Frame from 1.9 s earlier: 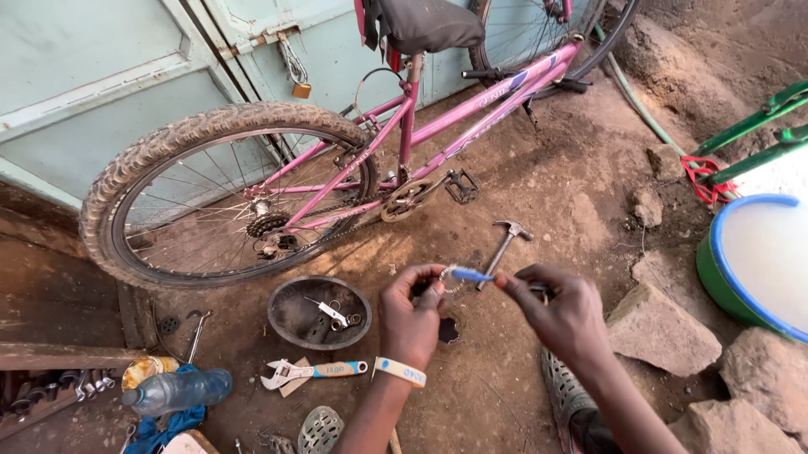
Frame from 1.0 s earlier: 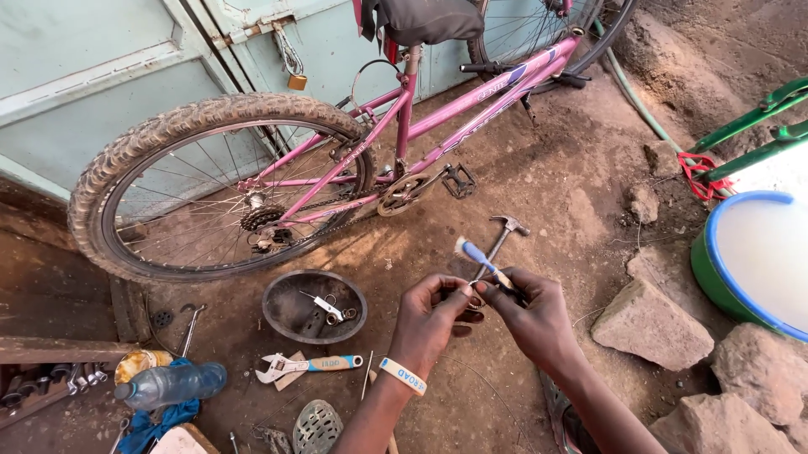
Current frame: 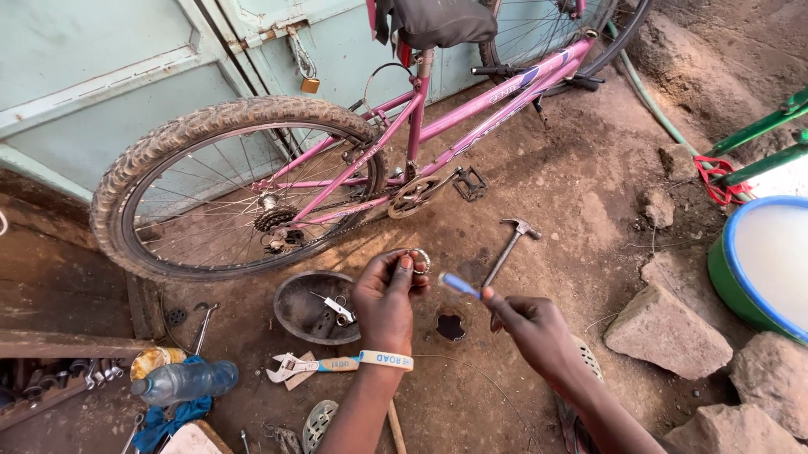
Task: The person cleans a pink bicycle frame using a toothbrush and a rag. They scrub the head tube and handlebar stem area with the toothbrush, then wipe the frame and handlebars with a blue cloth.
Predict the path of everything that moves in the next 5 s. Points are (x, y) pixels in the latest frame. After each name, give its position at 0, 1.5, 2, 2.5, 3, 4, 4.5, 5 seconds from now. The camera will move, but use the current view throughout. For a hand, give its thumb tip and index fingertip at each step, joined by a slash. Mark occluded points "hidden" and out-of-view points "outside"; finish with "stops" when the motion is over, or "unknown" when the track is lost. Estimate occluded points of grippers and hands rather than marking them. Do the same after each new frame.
blue toothbrush: (481, 296) (509, 259) (518, 251) (517, 245) (536, 257) (548, 278) (551, 275) (526, 265)
metal bearing ring: (417, 261) (465, 291) (497, 281) (483, 274) (500, 276) (504, 301) (491, 292) (479, 285)
left hand: (412, 262)/(416, 256) (457, 290)/(461, 283) (478, 288)/(469, 256) (400, 278)/(448, 264) (399, 259)/(454, 245) (499, 294)/(498, 282) (502, 331)/(500, 332) (479, 287)/(474, 279)
right hand: (489, 295)/(491, 336) (484, 290)/(489, 302) (509, 286)/(503, 300) (492, 281)/(496, 296) (504, 281)/(510, 303) (546, 269)/(523, 273) (548, 268)/(531, 275) (495, 289)/(494, 290)

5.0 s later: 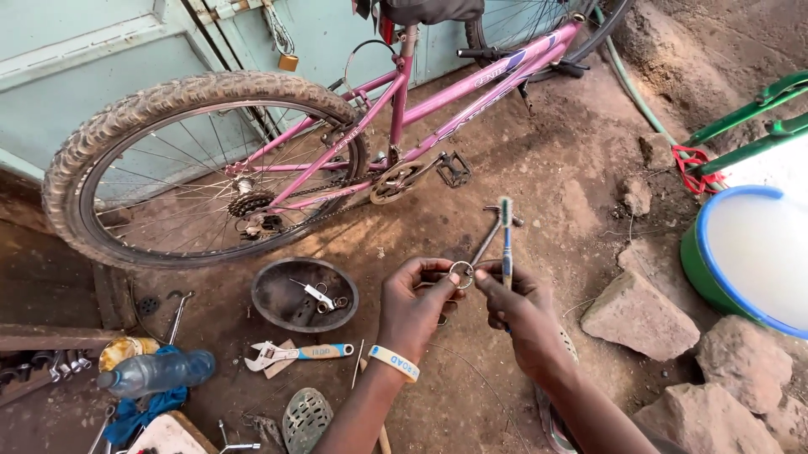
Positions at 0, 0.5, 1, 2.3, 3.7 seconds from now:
blue toothbrush: (508, 255) (509, 250) (521, 251) (433, 323) (424, 280)
metal bearing ring: (461, 275) (466, 275) (467, 273) (328, 304) hidden
left hand: (460, 277)/(456, 270) (452, 279)/(458, 269) (450, 270)/(447, 250) (323, 302)/(323, 306) (368, 224)/(367, 216)
right hand: (477, 279)/(476, 280) (477, 284)/(475, 271) (481, 283)/(485, 271) (426, 352)/(420, 358) (431, 293)/(423, 299)

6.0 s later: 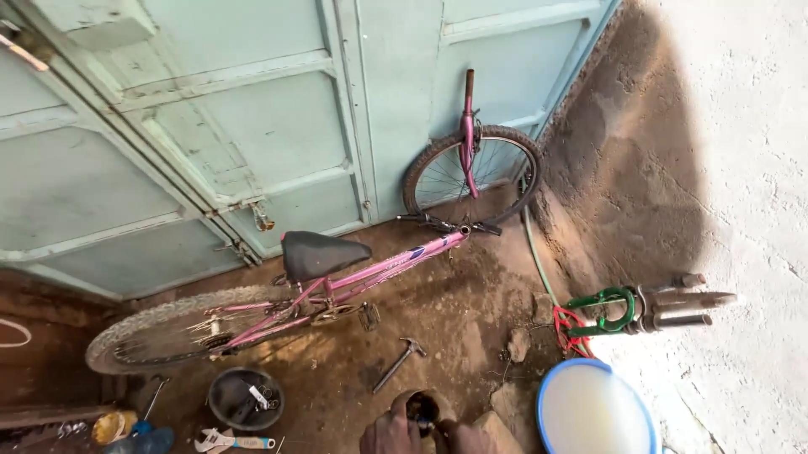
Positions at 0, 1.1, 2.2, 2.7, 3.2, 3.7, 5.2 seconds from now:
clear plastic jar of dark solvent: (423, 411) (434, 238) (416, 238) (394, 249) (448, 271) (443, 283) (439, 294)
left hand: (413, 422)/(412, 396) (430, 245)/(423, 230) (410, 238)/(404, 229) (386, 245)/(385, 237) (440, 261)/(435, 259) (433, 264)/(434, 266) (429, 272)/(430, 273)
right hand: (433, 437)/(436, 438) (491, 263)/(490, 258) (475, 261)/(473, 260) (478, 255)/(475, 254) (488, 237)/(485, 240) (487, 240)/(485, 242) (479, 245)/(476, 249)

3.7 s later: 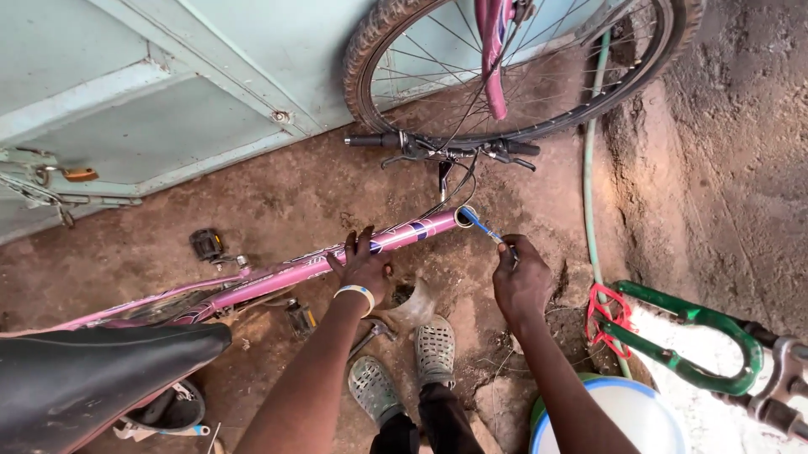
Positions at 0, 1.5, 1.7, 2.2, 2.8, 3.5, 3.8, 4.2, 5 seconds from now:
blue toothbrush: (490, 233) (477, 237) (466, 248) (495, 254) (480, 244) (489, 225) (484, 217) (495, 215) (446, 256)
clear plastic jar of dark solvent: (409, 301) (402, 308) (401, 306) (404, 303) (403, 302) (435, 298) stops
left hand: (389, 272)/(393, 268) (386, 270)/(389, 270) (387, 269)/(389, 270) (386, 272)/(386, 273) (384, 268)/(384, 270) (432, 263)/(433, 260) (432, 256)/(432, 253) stops
right hand: (504, 249)/(499, 246) (485, 254)/(478, 253) (473, 268)/(464, 264) (497, 276)/(494, 270) (486, 264)/(482, 258) (510, 243)/(504, 238) (501, 217)/(505, 212) (506, 212)/(505, 230) (465, 267)/(452, 271)

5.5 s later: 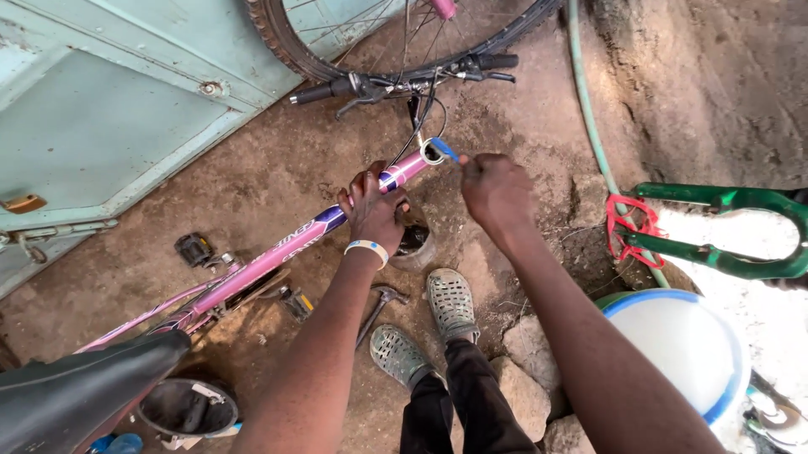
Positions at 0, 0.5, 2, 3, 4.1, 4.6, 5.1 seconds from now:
blue toothbrush: (453, 155) (447, 174) (450, 287) (439, 260) outside outside outside
clear plastic jar of dark solvent: (410, 242) (411, 246) (425, 280) (425, 234) hidden hidden hidden
pink fork with front wheel: (427, 10) (427, 10) (427, 10) (427, 10) outside outside outside
left hand: (402, 210)/(398, 208) (404, 211)/(400, 207) (405, 268)/(401, 268) (404, 239)/(393, 216) unknown
right hand: (456, 172)/(455, 189) (455, 185)/(447, 205) (459, 292)/(462, 289) (451, 252)/(452, 265) outside outside outside

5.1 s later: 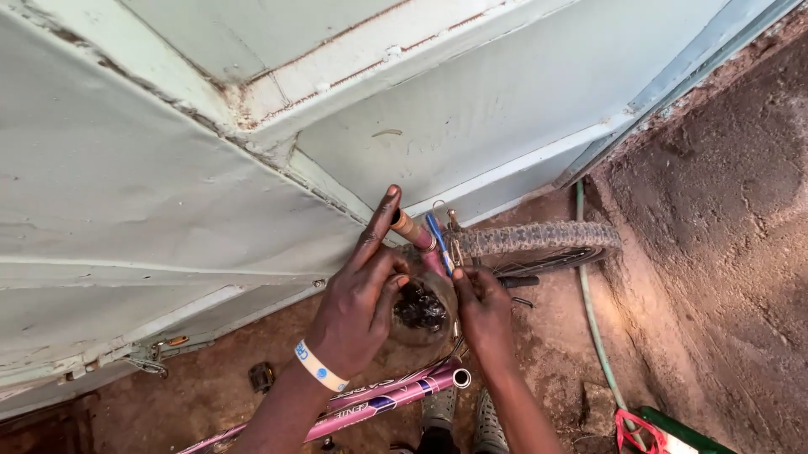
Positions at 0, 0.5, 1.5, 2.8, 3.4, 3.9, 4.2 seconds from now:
blue toothbrush: (446, 255) (449, 275) (467, 325) (454, 296) (491, 314) (447, 314) (455, 316)
clear plastic jar of dark solvent: (419, 311) (412, 362) (400, 422) (412, 417) (434, 449) (438, 448) (476, 453)
pink fork with front wheel: (462, 252) (462, 261) (475, 275) (487, 269) (486, 287) (481, 304) (498, 308)
left hand: (394, 272)/(405, 277) (401, 316)/(399, 329) (394, 363)/(388, 381) (381, 360)/(415, 326) (407, 401)/(416, 396) (438, 414)/(431, 416) (469, 431)/(458, 430)
right hand: (458, 279)/(452, 281) (463, 299)/(457, 294) (486, 344)/(483, 335) (473, 308)/(475, 306) (513, 332)/(512, 325) (442, 305)/(471, 300) (445, 307)/(471, 295)

